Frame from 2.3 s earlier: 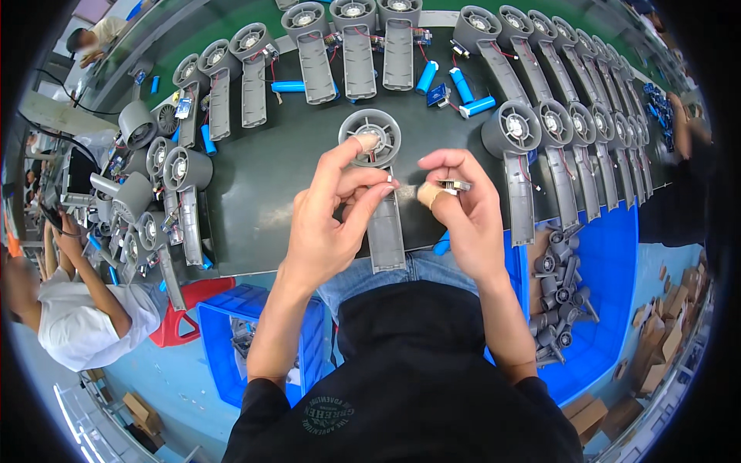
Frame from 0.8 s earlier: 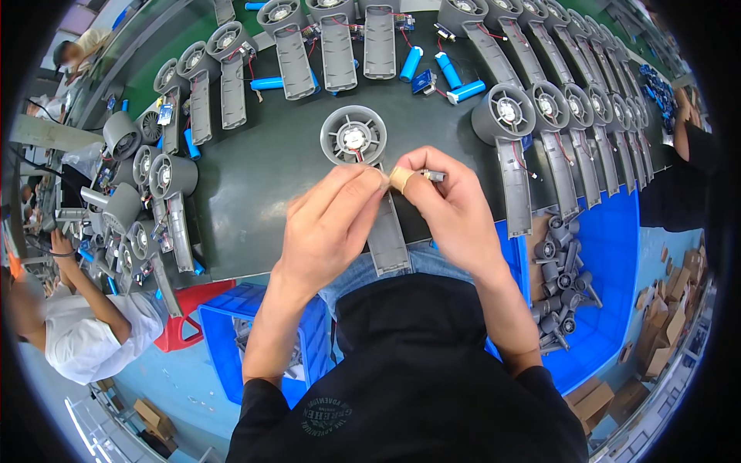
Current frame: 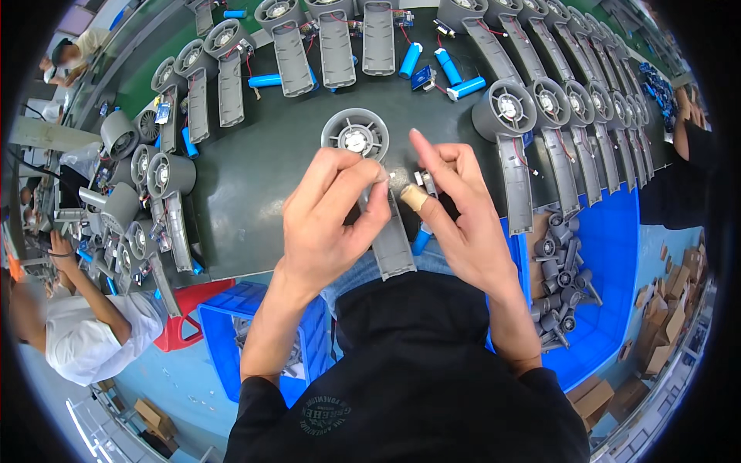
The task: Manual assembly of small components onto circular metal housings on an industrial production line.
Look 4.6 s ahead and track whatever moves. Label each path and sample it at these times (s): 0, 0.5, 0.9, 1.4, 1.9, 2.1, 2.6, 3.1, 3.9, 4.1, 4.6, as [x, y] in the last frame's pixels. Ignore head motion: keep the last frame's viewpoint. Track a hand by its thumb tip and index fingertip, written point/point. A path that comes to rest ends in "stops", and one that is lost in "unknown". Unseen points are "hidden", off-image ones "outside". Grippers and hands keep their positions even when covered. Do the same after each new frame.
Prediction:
circuit board with blue battery: [426, 182] [416, 174] [413, 177] [406, 174] [405, 173] [404, 174] [403, 175] [403, 174] [393, 176] [394, 177] [387, 180]
left hand: [378, 188]/[378, 173] [392, 187]/[393, 172] [396, 190]/[399, 178] [394, 190]/[395, 181] [391, 187]/[395, 179] [391, 186]/[394, 174] [391, 187]/[394, 177] [393, 188]/[399, 177] [385, 190]/[393, 177] stops
right hand: [418, 194]/[411, 136] [414, 191]/[417, 138] [410, 194]/[414, 158] [412, 191]/[413, 161] [412, 191]/[414, 160] [412, 189]/[412, 158] [408, 190]/[414, 161] [412, 189]/[414, 160] [410, 190]/[413, 163] [410, 191]/[412, 164] [405, 195]/[408, 168]

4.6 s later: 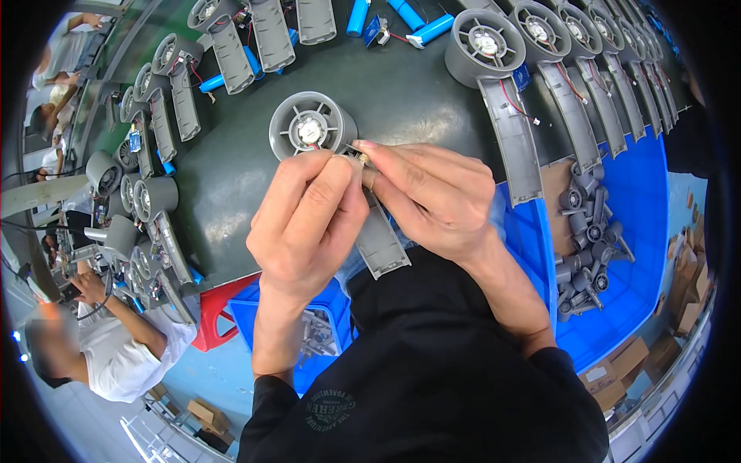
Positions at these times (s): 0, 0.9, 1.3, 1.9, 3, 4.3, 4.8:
gray fan housing with handle: [343, 185] [342, 185] [366, 171] [322, 14] outside stops
circuit board with blue battery: [360, 156] [363, 154] [380, 148] outside outside stops
gray fan housing with handle: hidden hidden hidden hidden hidden [228, 157] [173, 163]
left hand: [344, 172]/[347, 160] [354, 178]/[353, 162] [332, 159]/[288, 92] outside unknown
right hand: [378, 171]/[368, 142] [381, 174]/[370, 147] [386, 168]/[378, 135] outside outside unknown

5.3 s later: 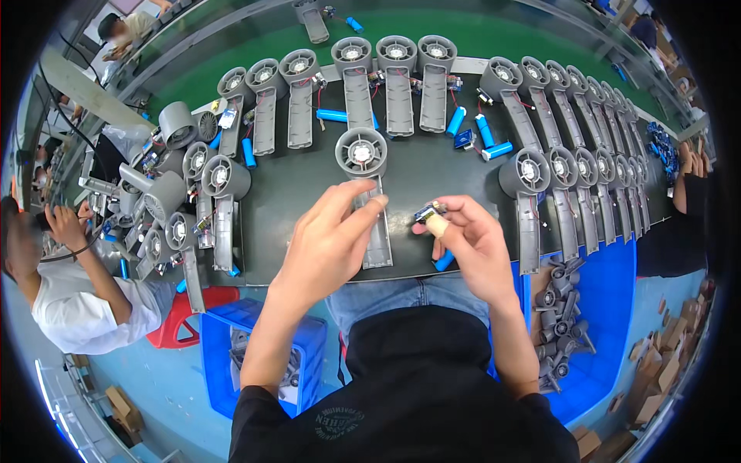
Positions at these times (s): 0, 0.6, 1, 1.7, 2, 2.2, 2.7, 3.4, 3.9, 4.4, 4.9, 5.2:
gray fan housing with handle: [368, 192] [373, 192] [376, 193] [378, 200] [380, 200] [380, 202] [381, 205] [382, 210] [385, 212] [388, 217] [391, 213] [410, 194]
circuit board with blue battery: [430, 213] [411, 189] [417, 186] [408, 191] [409, 190] [408, 188] [408, 190] [410, 194] [410, 196] [413, 196] [419, 204] [451, 191]
left hand: [368, 218]/[379, 200] [380, 200]/[381, 186] [378, 194]/[380, 184] [391, 193]/[392, 181] [389, 196]/[392, 182] [390, 195]/[392, 180] [393, 195]/[395, 180] [394, 198]/[398, 183] [397, 197]/[402, 184] [401, 199]/[405, 185] [388, 195]/[368, 138] [407, 186]/[379, 101]
right hand: [437, 222]/[429, 203] [400, 199]/[399, 180] [404, 198]/[402, 179] [405, 204]/[406, 177] [406, 204]/[407, 175] [407, 201]/[408, 173] [408, 203]/[408, 174] [411, 206]/[411, 176] [414, 208]/[414, 181] [418, 209]/[416, 181] [417, 219]/[418, 190] [445, 209]/[454, 174]

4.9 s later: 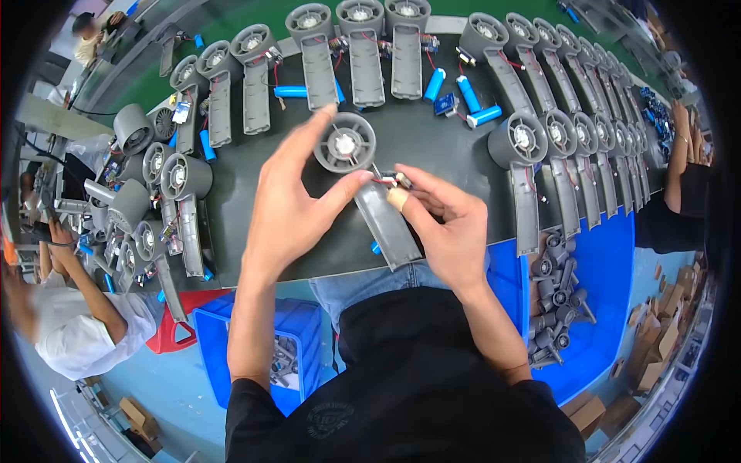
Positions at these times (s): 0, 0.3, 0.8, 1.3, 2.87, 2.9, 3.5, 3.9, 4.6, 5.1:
gray fan housing with handle: [369, 192] [386, 173] [416, 33] [340, 7] outside stops
circuit board with blue battery: [398, 182] [433, 167] outside outside outside outside outside hidden hidden hidden
gray fan housing with handle: hidden outside outside outside [421, 102] [398, 130] [328, 194] [330, 190] [333, 192] [330, 197]
circuit board with blue battery: hidden outside outside outside [483, 113] [474, 146] [384, 217] [384, 217] [384, 217] [380, 223]
left hand: [362, 175]/[333, 112] [378, 165]/[330, 66] outside outside [406, 69]/[380, 24] [380, 100]/[358, 50] [290, 202]/[289, 169] [339, 213]/[342, 192] [345, 200]/[340, 188] [341, 198]/[337, 187]
right hand: [398, 199]/[397, 166] [428, 188]/[435, 147] outside outside [501, 98]/[511, 107] [491, 126]/[505, 135] [419, 224]/[430, 187] [363, 204]/[366, 194] [374, 199]/[367, 185] [396, 241]/[372, 205]

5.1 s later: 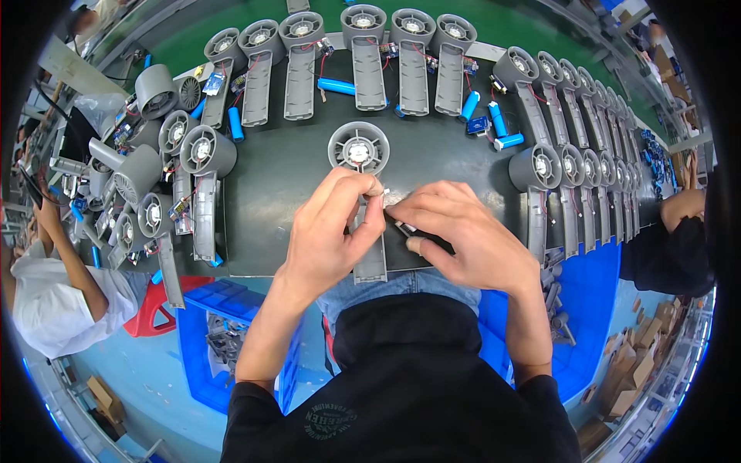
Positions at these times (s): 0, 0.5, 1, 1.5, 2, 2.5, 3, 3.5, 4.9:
gray fan housing with handle: [365, 197] [366, 199] [376, 205] [379, 207] [383, 202] [389, 203] [394, 207] [397, 207] [404, 209]
circuit board with blue battery: [405, 228] [434, 209] [410, 194] [407, 198] [411, 195] [414, 194] [417, 194] [422, 193] [431, 192]
left hand: [372, 199]/[373, 188] [374, 203]/[373, 188] [386, 208]/[389, 195] [382, 208]/[386, 195] [381, 203]/[386, 192] [391, 205]/[393, 188] [390, 204]/[391, 188] [392, 202]/[392, 186] [398, 204]/[404, 185]
right hand: [418, 246]/[400, 209] [432, 231]/[434, 184] [408, 211]/[407, 181] [403, 218]/[402, 183] [407, 215]/[412, 176] [407, 210]/[413, 188] [412, 211]/[415, 189] [412, 211]/[416, 181] [418, 209]/[423, 182]

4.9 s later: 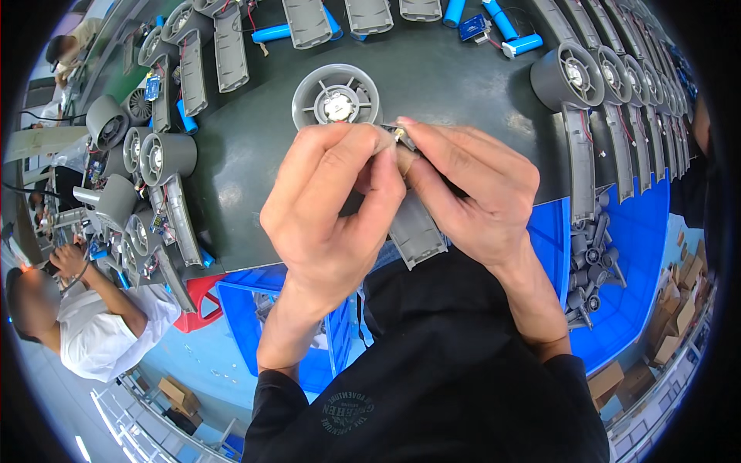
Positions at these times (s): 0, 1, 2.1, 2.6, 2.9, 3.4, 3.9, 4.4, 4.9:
gray fan housing with handle: [369, 169] [375, 171] hidden outside outside stops
circuit board with blue battery: [402, 137] [406, 144] hidden outside outside stops
gray fan housing with handle: hidden hidden hidden hidden hidden outside hidden [340, 199] [339, 175]
circuit board with blue battery: hidden hidden hidden hidden hidden outside hidden [538, 260] [452, 172]
right hand: [412, 155]/[404, 119] [414, 161]/[408, 131] outside outside unknown

